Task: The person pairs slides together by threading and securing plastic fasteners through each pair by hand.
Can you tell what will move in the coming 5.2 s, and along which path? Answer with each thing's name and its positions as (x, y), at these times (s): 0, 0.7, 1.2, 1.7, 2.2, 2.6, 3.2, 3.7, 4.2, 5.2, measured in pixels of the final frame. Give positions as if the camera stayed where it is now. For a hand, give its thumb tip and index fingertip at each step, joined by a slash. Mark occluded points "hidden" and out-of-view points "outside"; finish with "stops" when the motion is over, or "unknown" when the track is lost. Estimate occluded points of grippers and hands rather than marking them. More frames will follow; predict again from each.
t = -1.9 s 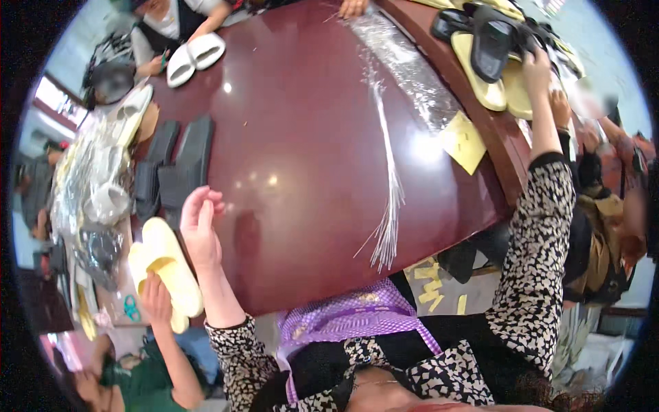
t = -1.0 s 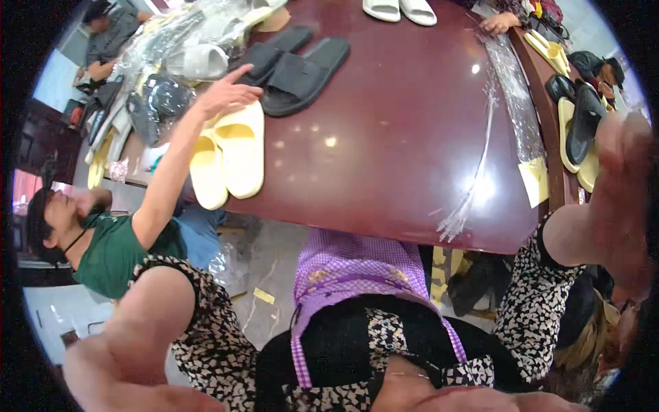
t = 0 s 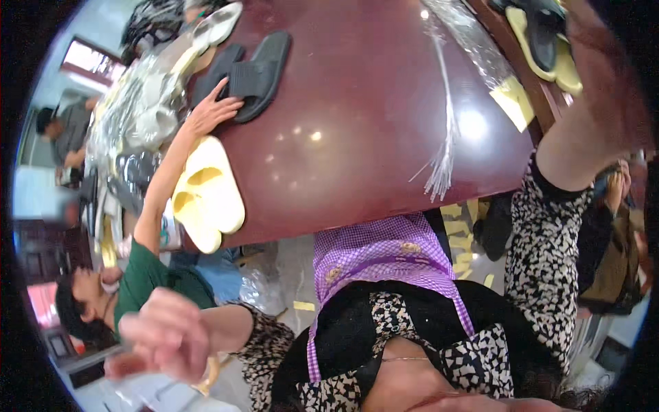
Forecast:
pair of yellow slides: (208, 194) (208, 194) (208, 194) (208, 194) (208, 194) (208, 194) (208, 194) (208, 188) (263, 139) (340, 113)
bundle of plastic fasteners: (450, 118) (444, 119) (448, 111) (446, 112) (447, 114) (457, 115) (464, 113) (466, 101) (468, 108) (460, 84)
single thin plastic fastener: hidden hidden hidden hidden hidden (399, 66) (261, 89) hidden hidden (324, 153)
left hand: (176, 358)/(119, 357) (389, 134)/(392, 120) (406, 58)/(405, 57) (413, 52)/(413, 52) (412, 52)/(411, 52) (344, 39)/(342, 38) (183, 99)/(185, 101) (198, 198)/(201, 197) (256, 132)/(253, 132) (226, 145)/(235, 132)

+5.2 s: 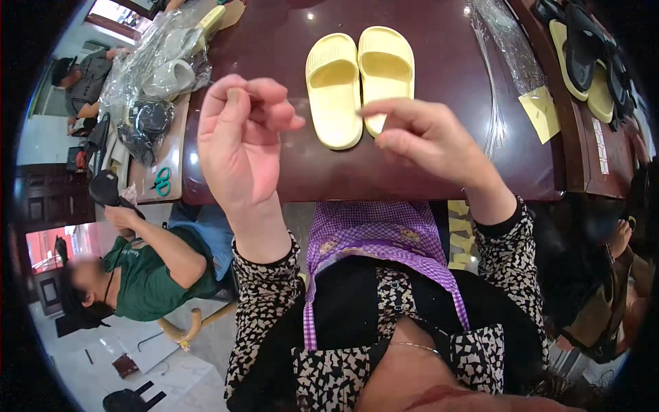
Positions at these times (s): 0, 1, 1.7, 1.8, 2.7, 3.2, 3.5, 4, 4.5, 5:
single thin plastic fastener: (329, 115) (362, 109) (379, 72) (395, 31) (337, 31) (347, 36) (342, 32) (317, 58) (306, 46) (311, 52)
left hand: (228, 95)/(238, 84) (336, 108)/(339, 111) (349, 71)/(352, 74) (341, 72)/(346, 72) (355, 73)/(359, 68) (356, 74)/(363, 72) (340, 71)/(346, 70) (319, 63)/(321, 58) (300, 56)/(303, 56) (304, 57)/(308, 57)
right hand: (392, 122)/(373, 111) (384, 105)/(387, 106) (410, 69)/(402, 57) (415, 43)/(412, 36) (341, 42)/(340, 40) (353, 32)/(354, 32) (354, 29)/(354, 28) (318, 56)/(316, 51) (325, 49)/(324, 44) (322, 52)/(320, 48)

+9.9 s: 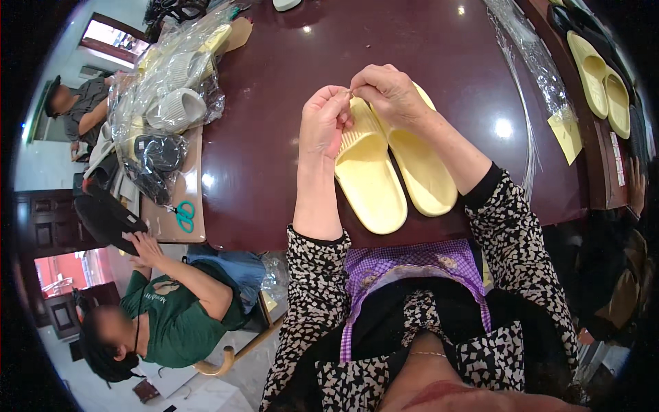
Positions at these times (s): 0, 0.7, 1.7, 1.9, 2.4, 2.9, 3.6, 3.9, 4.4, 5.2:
pair of yellow slides: (391, 160) (391, 160) (391, 160) (391, 160) (389, 152) (478, 106) (617, 116) (613, 126) (625, 136) (611, 109)
left hand: (345, 91)/(348, 94) (322, 88)/(323, 82) (323, 92)/(324, 86) (329, 84)/(329, 78) (310, 94)/(308, 87) (293, 93)/(293, 87) (304, 93)/(303, 86) (305, 92)/(304, 86) (306, 93)/(304, 87) (310, 97)/(309, 92)
right hand: (360, 90)/(357, 88) (555, 266)/(526, 260) (589, 356)/(565, 361) (608, 348)/(591, 355) (385, 158)/(395, 151) (484, 87)/(489, 89) unknown

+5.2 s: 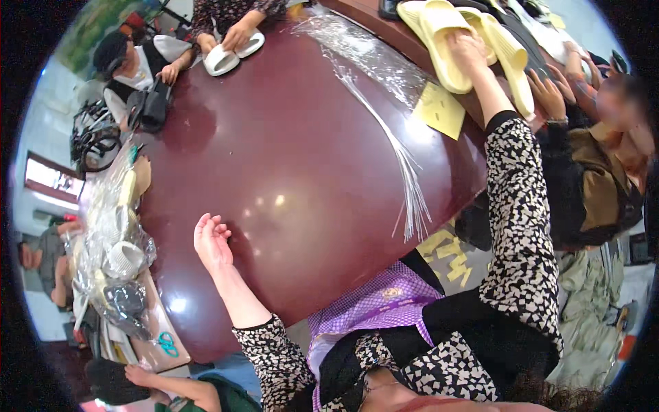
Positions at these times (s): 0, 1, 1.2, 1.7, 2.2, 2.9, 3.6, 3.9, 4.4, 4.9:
bundle of plastic fasteners: (391, 142) (391, 142) (377, 150) (358, 160) (367, 152) (376, 153) (376, 149) (378, 152) (359, 127) (367, 116)
single thin plastic fastener: hidden hidden hidden hidden hidden hidden hidden (314, 117) (279, 125) (215, 166)
left hand: (208, 220)/(206, 215) (217, 214)/(215, 207) (220, 209)/(218, 202) (265, 188)/(266, 183) (326, 113)/(326, 114) (311, 101)/(308, 100) (301, 101)/(303, 106) (279, 103)/(280, 107) (167, 153)/(172, 150) (145, 231)/(148, 228)
right hand: (446, 35)/(452, 30) (398, 89)/(401, 86) (373, 114)/(378, 109) (341, 123)/(341, 125) (338, 120)/(336, 122) (338, 127)/(334, 123) (342, 120)/(339, 117) (347, 120)/(343, 118) (360, 114)/(357, 115) (368, 105)/(367, 102)

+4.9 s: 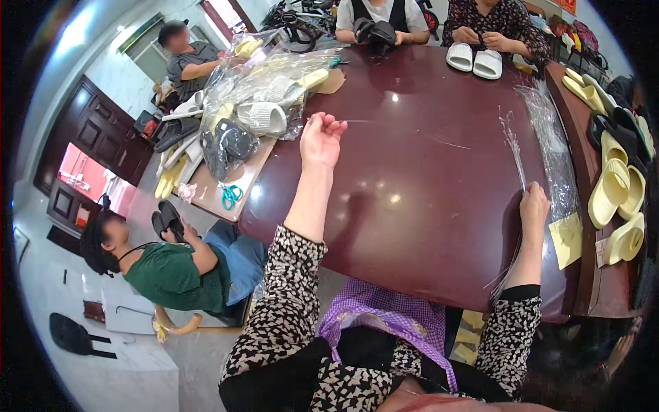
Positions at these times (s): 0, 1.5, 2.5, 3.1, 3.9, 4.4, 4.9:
single thin plastic fastener: (407, 128) (434, 188) (428, 198) (431, 208) (436, 220) (456, 193) (437, 221)
left hand: (316, 115)/(321, 116) (397, 236)/(404, 240) (335, 206)/(341, 207) (336, 209)/(341, 208) (335, 211)/(338, 207) (360, 197)/(359, 190) (385, 173)/(384, 172)
right hand: (530, 190)/(530, 188) (439, 196)/(426, 198) (432, 204)/(422, 206) (433, 204)/(424, 207) (443, 193)/(432, 195) (462, 181)/(451, 177) (455, 188)/(444, 187)

